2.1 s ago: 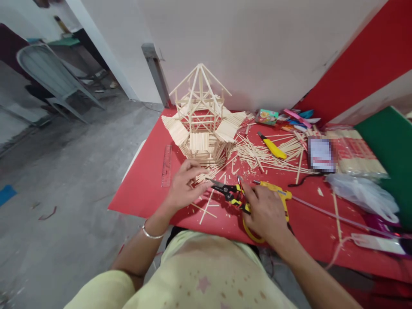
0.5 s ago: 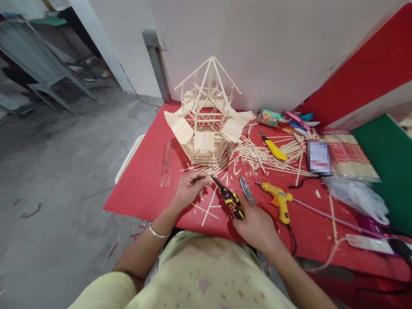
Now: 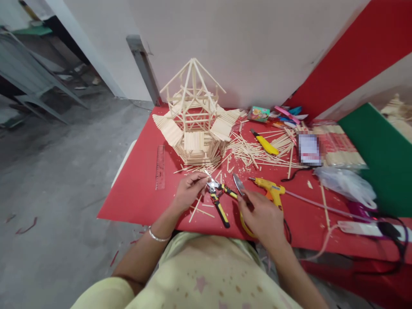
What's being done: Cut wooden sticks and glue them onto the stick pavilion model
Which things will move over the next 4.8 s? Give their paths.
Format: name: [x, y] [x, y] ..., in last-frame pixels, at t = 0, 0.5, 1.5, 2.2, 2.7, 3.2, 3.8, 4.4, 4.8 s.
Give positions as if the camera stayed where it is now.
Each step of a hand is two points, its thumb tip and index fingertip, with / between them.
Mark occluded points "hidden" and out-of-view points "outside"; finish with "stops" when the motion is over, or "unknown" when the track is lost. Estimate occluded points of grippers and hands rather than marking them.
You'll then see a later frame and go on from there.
scissors with yellow and red handles: [245, 199] [250, 208] [241, 211] [255, 201] [237, 204] [239, 200] stops
yellow hot glue gun: [271, 189] [271, 189] [271, 189] [271, 189] [271, 189] [272, 189] [248, 136] [214, 125] [209, 122]
short wooden stick: [206, 175] [219, 178] [214, 178] [202, 177] [198, 172] [190, 160] [183, 151] [181, 143] [182, 141]
left hand: [209, 179]/[209, 180] [222, 183]/[223, 183] [222, 188]/[225, 192] [206, 178]/[205, 178] [202, 175]/[201, 175] [192, 164]/[191, 165] [184, 153]/[185, 154] [183, 146]/[185, 154] [183, 144]/[186, 154]
right hand: [243, 202]/[244, 192] [260, 220]/[261, 200] [236, 215]/[237, 196] [257, 207]/[259, 196] [239, 210]/[242, 198] [272, 203]/[280, 200] [249, 154]/[257, 134] [217, 136]/[226, 126] [209, 135]/[221, 120]

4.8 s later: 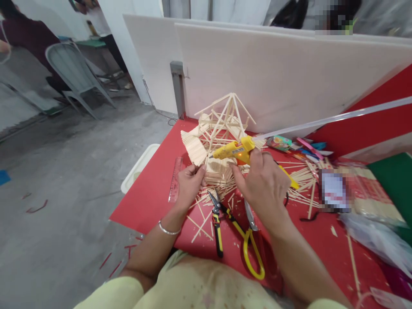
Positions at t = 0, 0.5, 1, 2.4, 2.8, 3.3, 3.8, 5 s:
yellow hot glue gun: [238, 150] [235, 149] [233, 149] [232, 149] [232, 148] [232, 149] [232, 150] [230, 154]

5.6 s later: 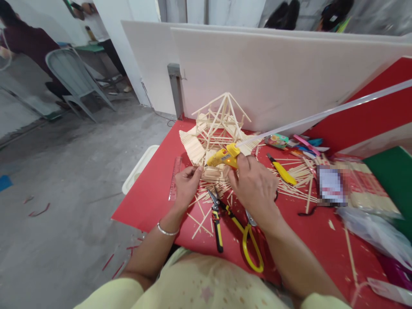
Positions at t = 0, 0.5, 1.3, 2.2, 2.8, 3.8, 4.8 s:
yellow hot glue gun: [227, 156] [226, 156] [228, 146] [229, 144] [230, 147] [231, 147] [234, 150]
left hand: [203, 167]/[203, 177] [203, 167]/[203, 177] [204, 164]/[202, 177] [204, 162]/[200, 175] [203, 170]/[204, 169] stops
right hand: [234, 168]/[239, 156] [234, 168]/[238, 156] [235, 159]/[240, 149] [236, 158]/[240, 146] [238, 160]/[242, 148] [237, 160]/[243, 148] [237, 162]/[243, 154]

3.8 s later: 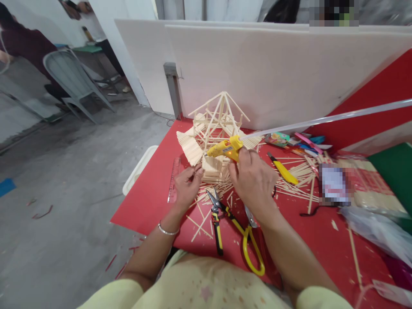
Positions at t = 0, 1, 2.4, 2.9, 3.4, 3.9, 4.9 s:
yellow hot glue gun: [229, 149] [231, 151] [230, 156] [234, 158] [284, 197] [280, 199] [271, 205]
right hand: [235, 161]/[241, 149] [235, 163]/[242, 155] [234, 168]/[242, 159] [236, 170]/[246, 160] [273, 210]/[282, 214] unknown

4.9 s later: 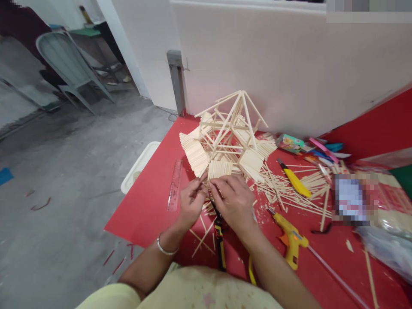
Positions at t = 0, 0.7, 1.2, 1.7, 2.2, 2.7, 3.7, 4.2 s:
left hand: [206, 188]/[210, 190] [207, 187]/[211, 189] [207, 188]/[211, 188] [208, 188]/[211, 187] [208, 188]/[211, 190] [206, 189]/[210, 190] [206, 189]/[209, 192] [208, 189]/[211, 179]

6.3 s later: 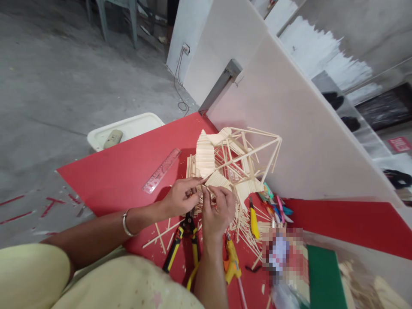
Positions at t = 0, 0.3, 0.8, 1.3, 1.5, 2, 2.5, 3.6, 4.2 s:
scissors with yellow and red handles: [192, 276] [192, 276] [192, 276] [192, 276] [192, 276] [192, 276] [192, 276] [192, 276] [206, 261]
left hand: [199, 193]/[208, 187] [199, 194]/[209, 186] [199, 194]/[209, 189] [199, 193]/[210, 183] [200, 193]/[210, 182] [200, 194]/[210, 181] [200, 193]/[209, 179] [198, 193]/[202, 186] [196, 219]/[196, 220]
right hand: [208, 191]/[209, 186] [208, 191]/[209, 187] [207, 190]/[209, 186] [207, 190]/[209, 187] [207, 191]/[208, 186] [208, 191]/[208, 187] [208, 191]/[209, 186] [220, 228]/[221, 221] [207, 275]/[215, 263]

